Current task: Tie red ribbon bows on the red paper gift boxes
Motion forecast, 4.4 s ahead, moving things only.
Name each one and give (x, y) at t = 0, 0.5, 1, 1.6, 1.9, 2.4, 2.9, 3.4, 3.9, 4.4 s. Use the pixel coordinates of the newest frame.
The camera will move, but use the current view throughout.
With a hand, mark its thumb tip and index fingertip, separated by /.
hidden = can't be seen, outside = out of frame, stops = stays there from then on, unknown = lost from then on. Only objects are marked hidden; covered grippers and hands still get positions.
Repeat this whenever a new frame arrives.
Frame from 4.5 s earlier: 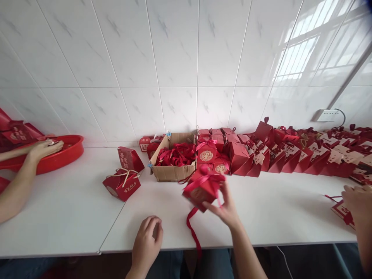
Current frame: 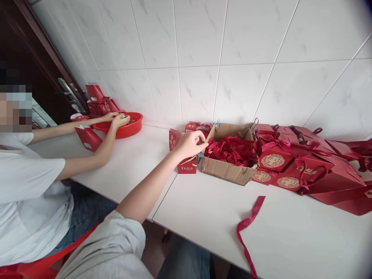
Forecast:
gold handle strap: hidden hidden (239, 143) (232, 182) (232, 185) (252, 219) (259, 222) (255, 221) stops
left hand: (205, 145)/(203, 144) (213, 153)/(213, 152) (224, 140)/(224, 142) (230, 183)/(233, 184) (233, 187)/(229, 186) (230, 184)/(231, 181) (234, 190)/(233, 189) (232, 187)/(231, 188) (216, 171)/(219, 167) (175, 131)/(175, 130)

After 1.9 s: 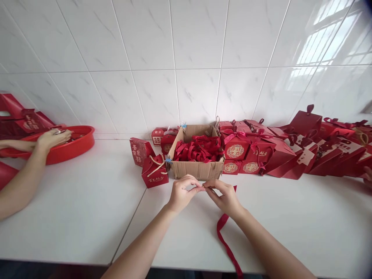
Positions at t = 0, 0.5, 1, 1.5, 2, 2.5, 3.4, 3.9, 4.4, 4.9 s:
gold handle strap: (203, 187) (227, 216) (233, 217) (229, 217) (228, 219) (229, 216) (221, 199) (209, 188) (208, 187) (207, 193)
tapered red gift box with gold characters: (141, 151) (141, 151) (141, 151) (141, 151) (141, 151) (139, 152) (182, 186) (203, 199) (204, 203) (205, 205)
left hand: (204, 188)/(200, 188) (201, 186)/(202, 183) (205, 191)/(205, 190) (203, 188)/(203, 190) (185, 176)/(187, 171) (135, 142)/(135, 140) (173, 169)/(169, 159) (197, 186)/(194, 180) (200, 187)/(197, 176) (204, 198)/(201, 191)
right hand: (206, 189)/(203, 188) (206, 187)/(206, 187) (208, 193)/(208, 192) (206, 194)/(206, 192) (206, 191)/(206, 191) (207, 187)/(207, 188) (217, 192)/(217, 193) (210, 189)/(209, 190) (209, 187)/(209, 189) (210, 193)/(214, 187)

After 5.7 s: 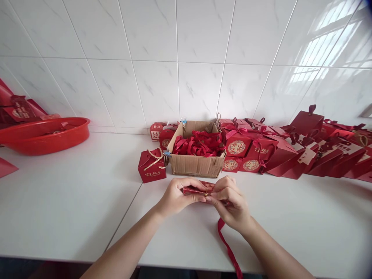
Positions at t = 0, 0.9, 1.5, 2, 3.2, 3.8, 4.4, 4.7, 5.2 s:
gold handle strap: (206, 195) (204, 198) (205, 197) (209, 188) (222, 193) (222, 197) (222, 196) (222, 195) (219, 200)
left hand: (207, 200)/(206, 192) (203, 200)/(211, 195) (205, 202)/(203, 196) (196, 183)/(196, 182) (206, 200)/(204, 200) (206, 203)/(207, 204) (205, 201)/(204, 198) (205, 201)/(204, 194) (204, 200)/(203, 197)
right hand: (211, 195)/(214, 202) (208, 202)/(209, 204) (209, 200)/(211, 202) (207, 190)/(210, 180) (235, 182)/(245, 177) (213, 191)/(205, 191) (215, 190)/(211, 199) (215, 189)/(209, 199) (214, 197)/(209, 200)

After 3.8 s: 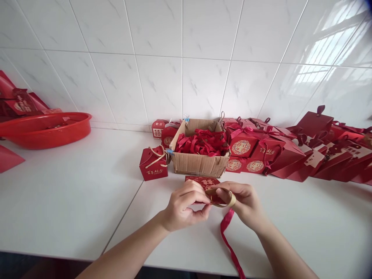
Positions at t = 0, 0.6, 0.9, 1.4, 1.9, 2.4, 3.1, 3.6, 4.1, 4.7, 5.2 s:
gold handle strap: (228, 198) (228, 197) (227, 196) (225, 202) (224, 201) (223, 198) (224, 197) (224, 197) (224, 196) (224, 201) (234, 181)
left hand: (210, 204)/(212, 205) (209, 202)/(208, 199) (209, 202)/(209, 195) (208, 201)/(208, 198) (204, 200)/(203, 195) (204, 201)/(203, 195) (207, 198)/(210, 191) (206, 198)/(213, 196) (206, 198)/(213, 198) (206, 194)/(203, 190) (206, 189)/(201, 170)
right hand: (218, 192)/(209, 191) (220, 191)/(215, 201) (221, 190)/(214, 200) (219, 198)/(213, 202) (211, 204)/(210, 199) (212, 204)/(210, 192) (213, 200)/(214, 192) (212, 200)/(215, 193) (211, 201)/(211, 192) (210, 205)/(208, 198) (219, 180)/(218, 182)

